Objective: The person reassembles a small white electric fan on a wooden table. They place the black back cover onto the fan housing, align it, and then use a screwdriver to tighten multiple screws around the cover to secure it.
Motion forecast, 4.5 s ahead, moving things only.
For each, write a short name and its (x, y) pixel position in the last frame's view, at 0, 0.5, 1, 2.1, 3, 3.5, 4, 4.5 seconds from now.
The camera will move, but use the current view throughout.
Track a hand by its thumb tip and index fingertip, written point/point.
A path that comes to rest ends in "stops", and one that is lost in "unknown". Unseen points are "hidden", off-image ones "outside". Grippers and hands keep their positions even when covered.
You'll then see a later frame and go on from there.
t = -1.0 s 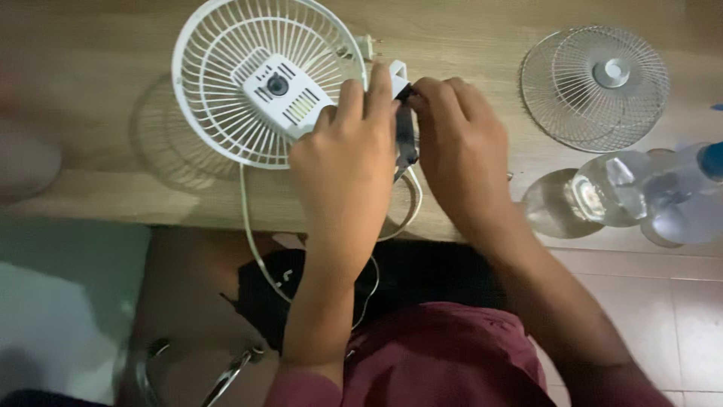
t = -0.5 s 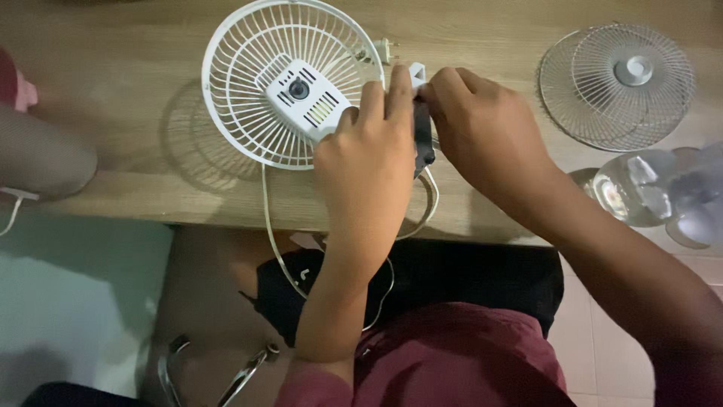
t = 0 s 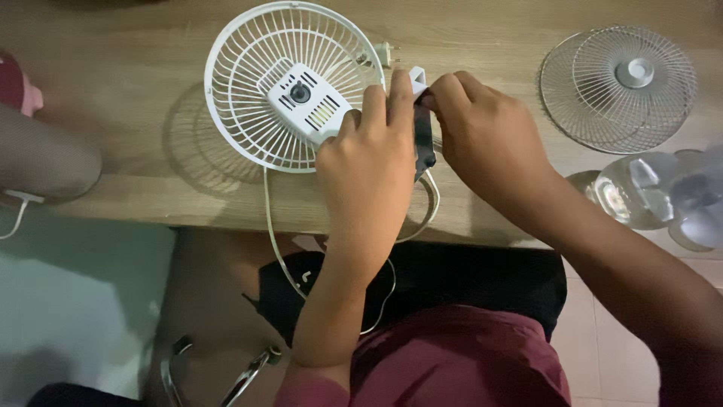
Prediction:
black back cover: (423, 138) (423, 139) (419, 144) (419, 150) (427, 145) (432, 148) (430, 153) (428, 154)
black-handled screwdriver: hidden hidden hidden hidden (524, 148) (492, 175) (489, 176) (521, 164)
left hand: (389, 119)/(393, 72) (405, 110)/(393, 73) (403, 110)/(391, 73) (405, 116)/(390, 72) (428, 120)/(397, 78) (435, 121)/(399, 78) (428, 125)/(399, 81) (431, 127)/(400, 82)
right hand: (439, 110)/(439, 102) (428, 112)/(441, 111) (423, 102)/(437, 116) (423, 117)/(437, 115) (525, 173)/(539, 156) (500, 196)/(512, 172) (497, 199)/(512, 171) (543, 195)/(564, 153)

